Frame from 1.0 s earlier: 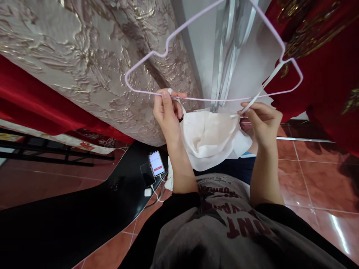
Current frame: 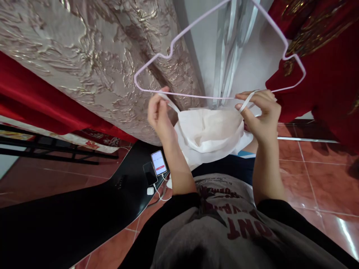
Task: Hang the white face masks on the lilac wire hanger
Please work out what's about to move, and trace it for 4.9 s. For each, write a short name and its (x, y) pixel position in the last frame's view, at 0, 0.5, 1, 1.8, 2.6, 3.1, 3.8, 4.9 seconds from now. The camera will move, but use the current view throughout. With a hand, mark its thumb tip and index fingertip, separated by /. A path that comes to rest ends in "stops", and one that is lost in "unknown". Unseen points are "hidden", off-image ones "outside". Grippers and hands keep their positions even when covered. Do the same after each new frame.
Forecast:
lilac wire hanger: (222, 55) (217, 56) (224, 56) (230, 56) (235, 55) (233, 54) (220, 55) (231, 57)
white face masks with straps: (211, 134) (210, 134) (214, 137) (232, 134) (219, 134) (208, 134) (218, 136) (230, 137)
left hand: (162, 97)/(165, 97) (149, 74)/(142, 62) (174, 77)/(160, 65) (170, 85)/(176, 94) unknown
right hand: (233, 105)/(233, 100) (230, 111)/(230, 104) (234, 110)/(234, 104) (304, 79)/(323, 64) (226, 108)/(222, 99) (229, 111)/(224, 101) (265, 103)/(269, 96) (345, 73)/(327, 75)

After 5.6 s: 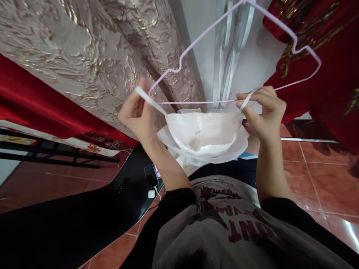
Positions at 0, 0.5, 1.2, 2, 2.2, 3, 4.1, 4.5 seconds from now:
lilac wire hanger: (234, 60) (235, 61) (231, 59) (242, 60) (237, 59) (221, 60) (228, 61) (242, 56)
white face masks with straps: (204, 136) (214, 138) (237, 134) (215, 135) (215, 136) (217, 137) (222, 133) (227, 141)
left hand: (150, 89)/(141, 84) (158, 76)/(163, 87) (161, 95)/(171, 101) (177, 99)/(187, 101) (189, 105)/(198, 107) (172, 90)/(185, 99) (171, 88)/(182, 104) (186, 95)/(193, 103)
right hand: (234, 105)/(233, 101) (228, 109)/(229, 103) (306, 73)/(315, 57) (221, 113)/(218, 100) (222, 112)/(219, 103) (260, 103)/(264, 92) (307, 56)/(340, 27) (255, 98)/(257, 90)

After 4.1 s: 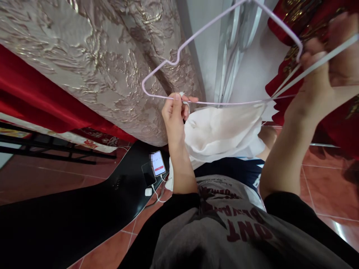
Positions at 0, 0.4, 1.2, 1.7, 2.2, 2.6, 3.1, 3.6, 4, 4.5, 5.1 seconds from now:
lilac wire hanger: (233, 60) (248, 55) (236, 60) (238, 60) (235, 60) (237, 60) (241, 58) (230, 61) (226, 57) (233, 58) (235, 59)
white face masks with straps: (223, 133) (228, 141) (207, 138) (211, 138) (233, 135) (218, 137) (218, 139) (205, 133) (221, 138) (220, 138) (225, 133)
left hand: (174, 85)/(184, 102) (188, 93)/(196, 102) (180, 71)/(180, 65) (159, 84)/(175, 96) (148, 83)/(172, 100) (159, 82)/(177, 100) (178, 96)/(191, 102) (154, 91)/(161, 91) (171, 87)/(179, 100) (167, 86)/(178, 100) (171, 87)/(179, 101)
right hand: (312, 59)/(348, 31) (258, 99)/(261, 91) (230, 113)/(230, 101) (228, 114)/(226, 102) (295, 83)/(300, 56) (278, 89)/(291, 52) (225, 110)/(220, 100) (220, 116)/(216, 102) (267, 108)/(273, 98) (259, 102)/(264, 104) (316, 62)/outside

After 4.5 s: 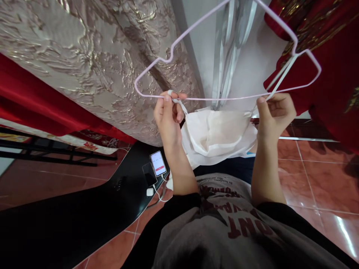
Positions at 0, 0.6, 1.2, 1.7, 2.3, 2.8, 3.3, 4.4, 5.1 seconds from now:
lilac wire hanger: (229, 55) (231, 56) (223, 56) (233, 56) (238, 57) (234, 57) (236, 56) (234, 56) (229, 53)
white face masks with straps: (219, 136) (223, 132) (212, 138) (206, 139) (213, 139) (232, 135) (217, 136) (207, 133) (215, 132)
left hand: (163, 85)/(175, 100) (168, 87)/(176, 101) (176, 95)/(181, 100) (161, 94)/(147, 82) (155, 78)/(165, 93) (163, 85)/(173, 101) (164, 86)/(177, 102) (149, 94)/(146, 89) (147, 92)/(157, 90)
right hand: (257, 99)/(261, 100) (311, 57)/outside (226, 108)/(229, 98) (231, 106)/(234, 104) (228, 110)/(230, 104) (310, 89)/(332, 67) unknown

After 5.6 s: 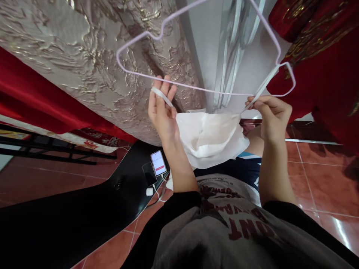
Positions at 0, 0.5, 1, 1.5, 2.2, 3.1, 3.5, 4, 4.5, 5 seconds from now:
lilac wire hanger: (210, 48) (222, 55) (231, 57) (236, 54) (248, 57) (244, 57) (249, 54) (250, 54) (247, 56) (245, 58)
white face masks with straps: (211, 137) (219, 138) (227, 133) (236, 137) (209, 136) (217, 136) (220, 135) (243, 134) (222, 136) (218, 135)
left hand: (158, 90)/(162, 80) (175, 87)/(179, 90) (188, 92)/(185, 97) (190, 92)/(189, 97) (140, 94)/(136, 88) (161, 65)/(164, 70) (175, 90)/(152, 80) (165, 85)/(152, 73) (167, 86)/(153, 74) (195, 99)/(198, 107)
right hand: (255, 105)/(251, 104) (269, 103)/(267, 87) (304, 72)/(329, 38) (322, 85)/(336, 76) (266, 97)/(261, 76) (244, 108)/(250, 86) (245, 110)/(260, 76) (315, 82)/(347, 50) unknown

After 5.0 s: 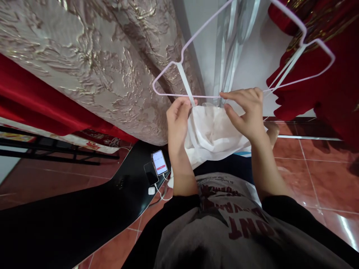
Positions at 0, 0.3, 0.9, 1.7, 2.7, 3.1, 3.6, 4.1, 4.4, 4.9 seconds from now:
lilac wire hanger: (243, 52) (242, 51) (227, 52) (228, 51) (238, 51) (230, 54) (239, 54) (242, 52) (237, 51) (235, 52)
white face masks with straps: (217, 133) (223, 136) (219, 134) (221, 136) (235, 139) (214, 134) (209, 139) (216, 136) (218, 137) (233, 135)
left hand: (192, 97)/(196, 105) (147, 73)/(168, 74) (172, 84)/(184, 95) (178, 87)/(183, 93) (181, 88)/(185, 94) (177, 96)/(176, 91) (170, 86)/(159, 65) (160, 73)/(158, 74) (169, 85)/(181, 93) (163, 84)/(179, 95)
right hand: (224, 106)/(217, 98) (230, 103)/(223, 99) (250, 106)/(255, 88) (266, 93)/(262, 96) (263, 90)/(258, 64) (235, 98)/(236, 83) (233, 107)/(238, 88) (230, 112)/(232, 98) (251, 103)/(265, 82) (288, 76)/(312, 52)

